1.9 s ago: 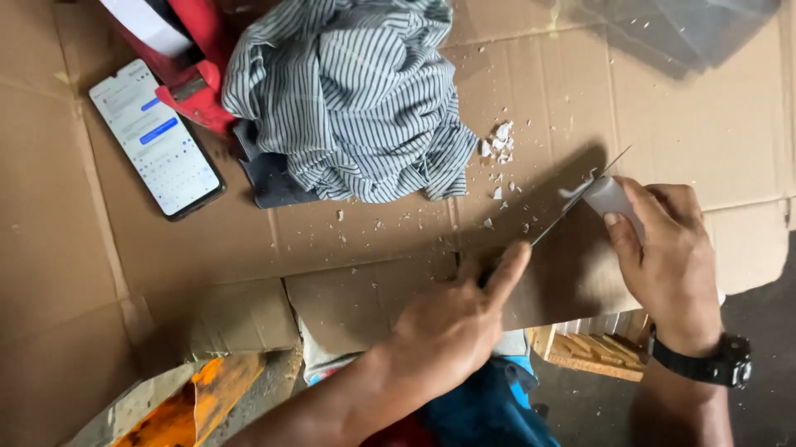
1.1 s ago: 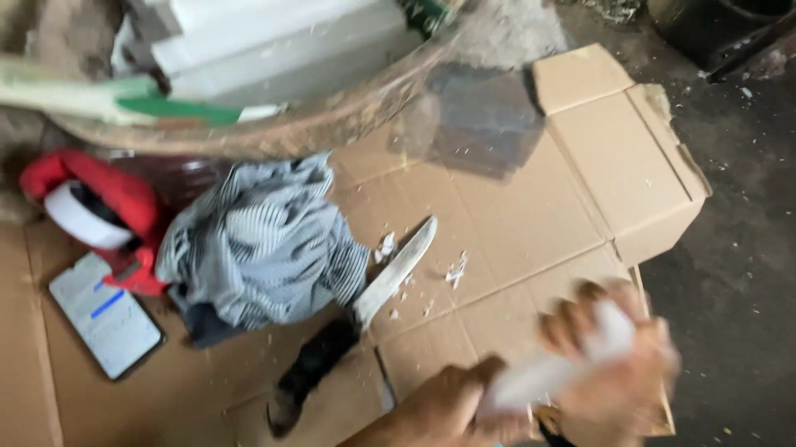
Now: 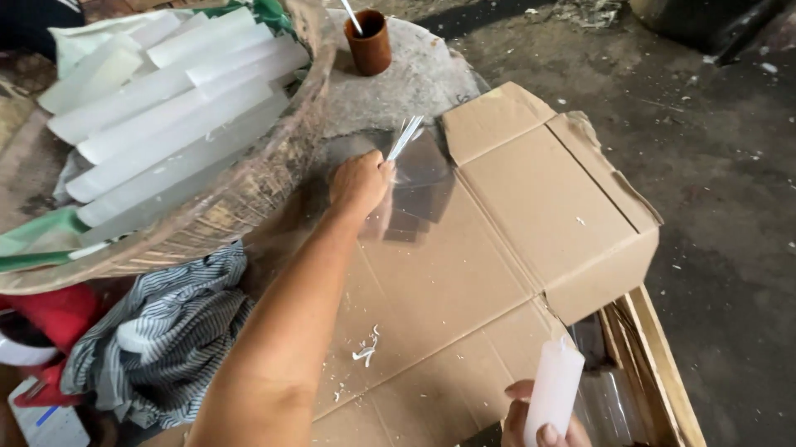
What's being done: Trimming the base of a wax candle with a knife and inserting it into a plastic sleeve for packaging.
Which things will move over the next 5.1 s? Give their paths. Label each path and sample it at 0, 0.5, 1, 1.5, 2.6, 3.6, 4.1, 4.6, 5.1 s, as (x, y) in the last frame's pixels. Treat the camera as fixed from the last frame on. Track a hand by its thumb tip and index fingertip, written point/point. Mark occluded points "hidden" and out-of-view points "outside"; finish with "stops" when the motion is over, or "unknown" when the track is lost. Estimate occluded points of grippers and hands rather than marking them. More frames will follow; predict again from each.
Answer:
white wax candle: (552, 400) (508, 357) (318, 292) (231, 374) outside outside outside outside outside
clear plastic wrapping sheet: (392, 151) (363, 140) (250, 261) (121, 320) outside outside outside outside outside
left hand: (387, 164)/(380, 177) (360, 160)/(343, 174) (267, 310)/(252, 297) (94, 410)/(92, 422) (90, 435)/outside outside/(104, 444) outside outside outside
right hand: (542, 432)/(507, 392) (494, 353)/(464, 331) (291, 300)/(289, 232) (206, 386)/(211, 314) outside/(179, 382) outside/(189, 411) outside/(229, 408) outside/(215, 416) outside

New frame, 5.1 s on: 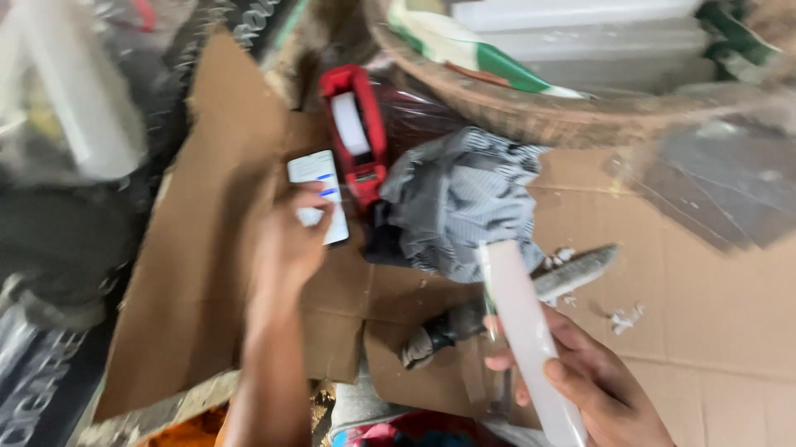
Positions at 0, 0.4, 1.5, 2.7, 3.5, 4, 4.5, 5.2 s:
white wax candle: (531, 344) (549, 343) (550, 320) (622, 305) (635, 306) (644, 323) (630, 315) (596, 328)
clear plastic wrapping sheet: (516, 344) (544, 344) (541, 324) (573, 264) (584, 269) (585, 291) (588, 303) (593, 327)
left hand: (334, 205)/(335, 207) (532, 346)/(527, 352) (515, 333)/(500, 255) (510, 239)/(509, 256) (529, 238)/(514, 258) (533, 245)/(519, 261) (544, 242)/(532, 263) (520, 230)/(515, 180)
right hand: (548, 362)/(518, 306) (556, 370)/(528, 297) (552, 367)/(584, 295) (649, 328)/(611, 284) (666, 326)/(633, 293) (696, 338)/(631, 280) (667, 324)/(626, 276) (615, 337)/(599, 299)

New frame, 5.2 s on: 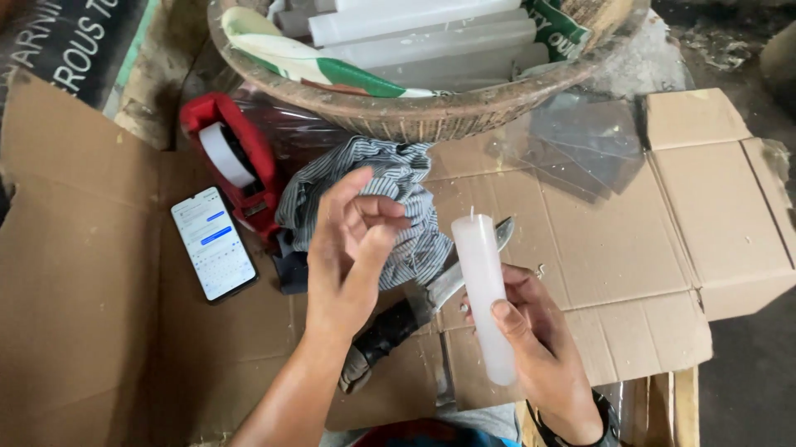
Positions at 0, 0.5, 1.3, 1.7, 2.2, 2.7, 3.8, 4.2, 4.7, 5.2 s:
white wax candle: (486, 299) (501, 297) (481, 294) (473, 298) (472, 296) (518, 293) (440, 288) (440, 287) (462, 306) (477, 298)
clear plastic wrapping sheet: (484, 299) (469, 260) (476, 290) (469, 292) (471, 292) (518, 289) (441, 285) (439, 285) (461, 303) (477, 294)
left hand: (385, 230)/(376, 183) (449, 295)/(443, 298) (457, 294)/(442, 301) (462, 297)/(448, 304) (464, 304)/(450, 312) (219, 206)/(219, 210) (294, 286)/(295, 292) (427, 321)/(399, 316) (439, 318)/(407, 305) (472, 433)/(464, 320)
right hand: (500, 304)/(486, 272) (525, 286)/(485, 271) (505, 300)/(469, 271) (493, 301)/(466, 276) (483, 310)/(462, 279) (509, 323)/(499, 292) (446, 307)/(430, 292) (444, 312)/(443, 275) (460, 333)/(444, 284) (500, 301)/(460, 269)

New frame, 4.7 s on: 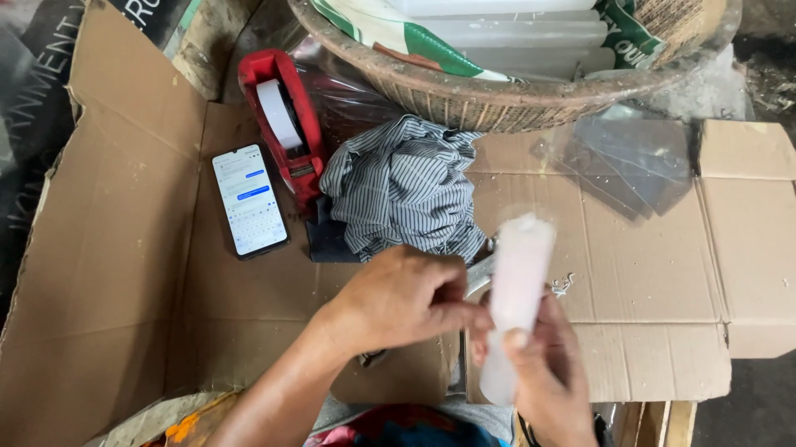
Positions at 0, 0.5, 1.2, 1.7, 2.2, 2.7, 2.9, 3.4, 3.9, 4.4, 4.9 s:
white wax candle: (515, 310) (526, 305) (525, 315) (501, 317) (492, 323) (492, 326) (492, 327) (488, 359) (478, 345) (516, 315) (520, 298)
clear plastic wrapping sheet: (515, 308) (527, 301) (526, 311) (500, 313) (492, 320) (492, 323) (492, 325) (488, 356) (478, 342) (518, 311) (520, 296)
left hand: (486, 319)/(450, 301) (514, 440)/(518, 325) (272, 171)/(270, 177) (296, 195)/(298, 183) (322, 259)/(323, 262) (468, 292)/(436, 295) (471, 282)/(429, 281) (461, 310)/(451, 293) (492, 381)/(489, 289) (276, 166)/(269, 178) (293, 199)/(297, 187)
right hand: (515, 338)/(494, 285) (546, 312)/(502, 273) (549, 321)/(499, 281) (524, 325)/(483, 284) (500, 331)/(471, 305) (492, 336)/(470, 297) (493, 339)/(476, 294) (517, 370)/(446, 355) (484, 358)/(455, 300) (537, 315)/(497, 278) (530, 314)/(502, 286)

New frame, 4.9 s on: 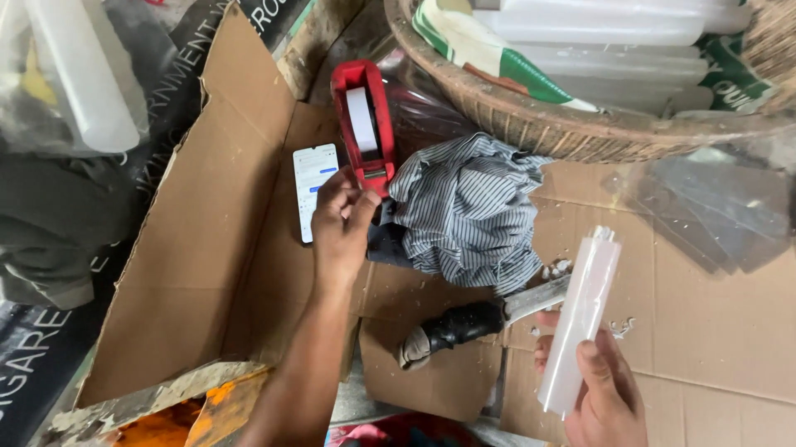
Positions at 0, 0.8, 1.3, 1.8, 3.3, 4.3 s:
white wax candle: (580, 325) (580, 308) (587, 308) (672, 297) (623, 355) (635, 371)
clear plastic wrapping sheet: (580, 323) (580, 305) (588, 305) (675, 296) (626, 353) (636, 369)
left hand: (370, 192)/(374, 182) (536, 355)/(516, 360) (557, 353)/(530, 352) (590, 431)/(594, 356) (375, 158)/(378, 166) (642, 343)/(662, 340)
right hand: (590, 342)/(560, 310) (602, 333)/(564, 308) (570, 371)/(576, 293) (612, 356)/(632, 300) (654, 349)/(627, 295) (655, 362)/(613, 292)

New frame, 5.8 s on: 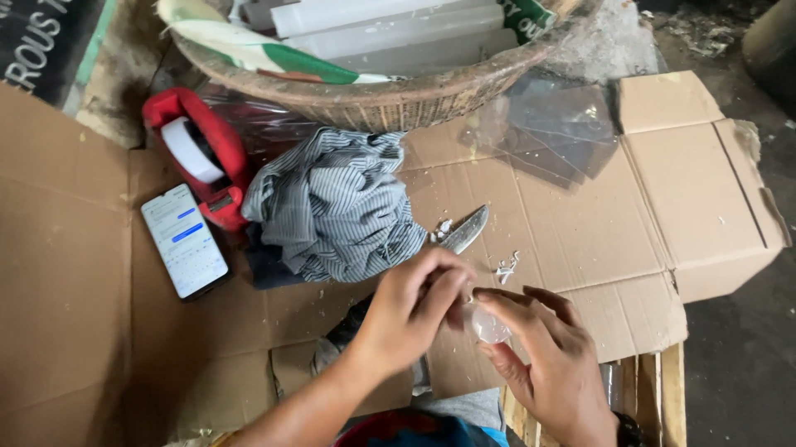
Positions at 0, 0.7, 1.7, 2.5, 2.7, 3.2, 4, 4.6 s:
white wax candle: (490, 323) (494, 322) (475, 302) (499, 302) (501, 302) (506, 339) (508, 333) (514, 343)
clear plastic wrapping sheet: (490, 323) (494, 322) (475, 302) (502, 299) (501, 302) (506, 339) (508, 333) (514, 343)
left hand: (460, 280)/(467, 288) (177, 210)/(174, 213) (243, 258)/(238, 266) (487, 297)/(516, 290) (499, 312)/(507, 276) (512, 308)/(494, 311) (507, 404)/(517, 330) (484, 373)/(491, 295)
right hand: (483, 341)/(488, 301) (518, 333)/(516, 304) (503, 315)/(505, 286) (502, 331)/(515, 283) (493, 323)/(521, 280) (498, 354)/(515, 325) (504, 349)/(497, 312) (550, 367)/(564, 321)

